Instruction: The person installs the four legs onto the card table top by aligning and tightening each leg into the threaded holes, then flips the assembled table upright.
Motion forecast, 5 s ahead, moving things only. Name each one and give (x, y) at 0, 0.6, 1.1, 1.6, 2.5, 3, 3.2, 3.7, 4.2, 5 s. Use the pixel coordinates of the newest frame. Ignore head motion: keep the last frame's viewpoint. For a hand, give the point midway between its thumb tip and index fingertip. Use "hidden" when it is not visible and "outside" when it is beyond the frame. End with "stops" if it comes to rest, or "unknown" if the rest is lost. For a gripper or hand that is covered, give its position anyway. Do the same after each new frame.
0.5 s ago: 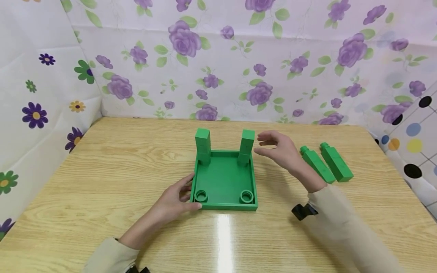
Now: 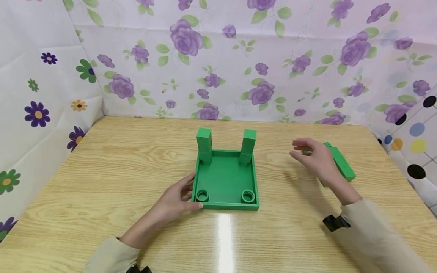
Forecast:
green table leg: (319, 165) (319, 165) (319, 166) (317, 166) (307, 161) (302, 162) (295, 160) (269, 157) (226, 168) (199, 183)
right hand: (287, 147) (314, 160) (318, 169) (317, 172) (312, 164) (307, 154) (300, 151) (270, 141) (222, 150) (191, 168)

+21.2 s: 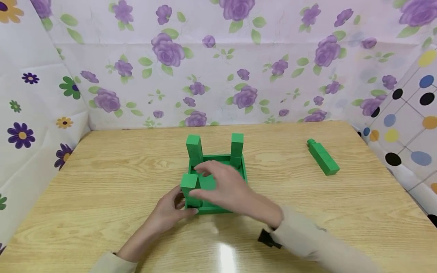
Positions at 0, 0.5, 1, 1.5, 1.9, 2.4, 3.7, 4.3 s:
green table leg: (323, 157) (323, 157) (323, 157) (319, 157) (309, 149) (285, 150) (238, 177) (237, 184)
right hand: (192, 179) (300, 138) (323, 157) (322, 163) (315, 154) (298, 145) (242, 166) (238, 176)

